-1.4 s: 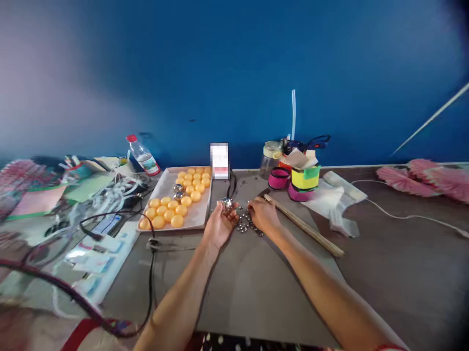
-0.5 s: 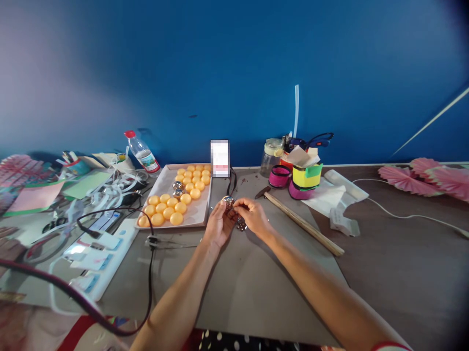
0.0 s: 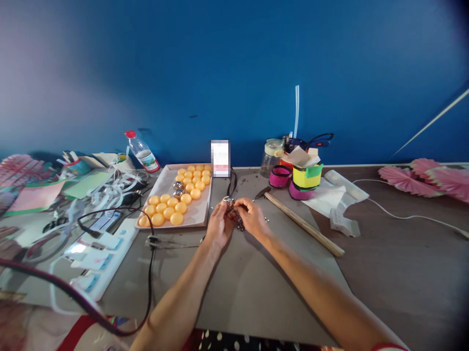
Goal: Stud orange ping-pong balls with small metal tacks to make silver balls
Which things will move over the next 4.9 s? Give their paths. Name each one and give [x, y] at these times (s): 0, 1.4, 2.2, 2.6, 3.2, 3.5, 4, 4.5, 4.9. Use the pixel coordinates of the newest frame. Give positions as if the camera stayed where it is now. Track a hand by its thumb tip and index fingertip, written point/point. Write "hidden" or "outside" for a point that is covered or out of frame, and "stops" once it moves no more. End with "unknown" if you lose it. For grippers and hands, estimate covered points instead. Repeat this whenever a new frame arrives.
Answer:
right hand: [238, 208]/[235, 209] [253, 211]/[249, 213] [241, 206]/[240, 204] [238, 210]/[237, 211] [238, 208]/[241, 208] [237, 207]/[243, 209] [248, 211]/[247, 208] [246, 210]/[243, 209] [243, 212]/[243, 214]

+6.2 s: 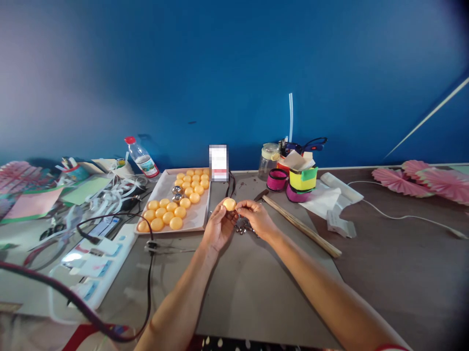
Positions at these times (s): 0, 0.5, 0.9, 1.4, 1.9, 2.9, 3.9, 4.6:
orange ping-pong ball partly studded with silver tacks: [229, 205] [229, 205] [230, 206] [224, 204] [223, 206] [220, 208] stops
hammer with wooden handle: [300, 225] [300, 225] [300, 225] [300, 225] [299, 225] [262, 222] [261, 226] [262, 231]
left hand: [226, 207]/[227, 200] [226, 206]/[228, 202] [228, 207]/[229, 203] [222, 205]/[223, 198] [215, 201]/[225, 204] [214, 201]/[223, 210] [210, 201]/[218, 212] [211, 202]/[221, 207]
right hand: [237, 210]/[237, 209] [237, 210]/[237, 210] [238, 210]/[240, 211] [249, 198]/[249, 198] [268, 200]/[266, 199] [239, 212]/[231, 208] [239, 213]/[233, 212] [236, 216]/[230, 212]

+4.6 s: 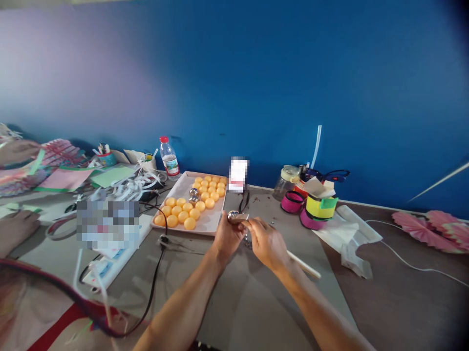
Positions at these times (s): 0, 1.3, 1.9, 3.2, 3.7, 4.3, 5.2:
orange ping-pong ball partly studded with silver tacks: [233, 216] [233, 214] [239, 217] [238, 214] [240, 215] [242, 215] [246, 216]
hammer with wooden handle: [279, 247] [280, 247] [302, 243] [311, 247] stops
left hand: [226, 209]/[236, 216] [226, 209]/[236, 215] [234, 211]/[238, 210] [237, 214]/[238, 211] [239, 214]/[239, 212] [239, 214]/[239, 210] [245, 218]/[242, 211]
right hand: [251, 227]/[245, 222] [253, 226]/[246, 221] [273, 214]/[272, 209] [264, 223]/[259, 220] [261, 228]/[257, 230] [254, 229]/[254, 232] [262, 219]/[261, 219]

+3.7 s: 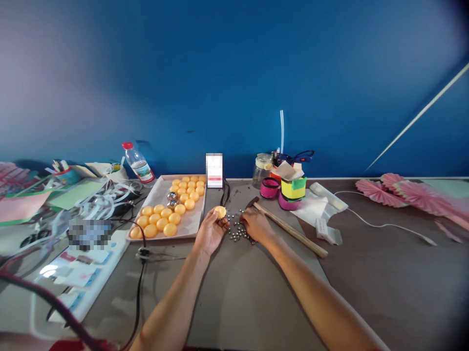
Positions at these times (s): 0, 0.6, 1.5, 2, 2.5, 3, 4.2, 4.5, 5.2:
right hand: [244, 220]/[241, 222] [237, 222]/[238, 225] [243, 211]/[242, 212] [234, 217]/[234, 216] [232, 218]/[232, 219] [231, 219]/[230, 221] stops

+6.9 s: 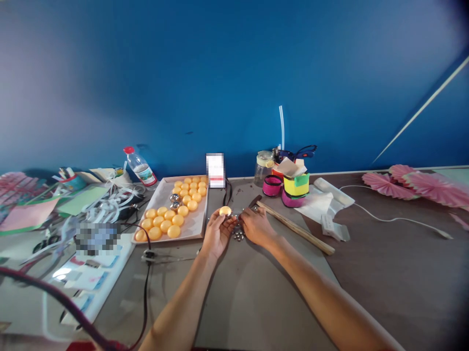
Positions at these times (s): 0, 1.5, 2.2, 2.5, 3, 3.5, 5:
left hand: [226, 214]/[224, 211] [228, 215]/[227, 211] [232, 217]/[229, 213] [232, 217]/[230, 213] [234, 219]/[230, 214] [229, 214]/[228, 210] [228, 214]/[226, 209]
right hand: [243, 221]/[241, 223] [238, 215]/[237, 215] [239, 217]/[238, 218] [239, 218]/[239, 219] [238, 219]/[240, 219] [247, 214]/[247, 211] [249, 214]/[246, 215]

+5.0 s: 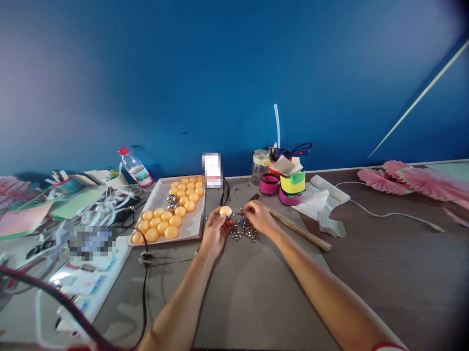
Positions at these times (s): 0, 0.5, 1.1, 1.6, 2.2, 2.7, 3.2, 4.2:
right hand: [246, 213]/[243, 214] [242, 219]/[238, 213] [244, 215]/[240, 216] [240, 210]/[238, 213] [242, 209]/[242, 209] [236, 212]/[236, 212] [234, 215]/[232, 216] [234, 216]/[237, 217]

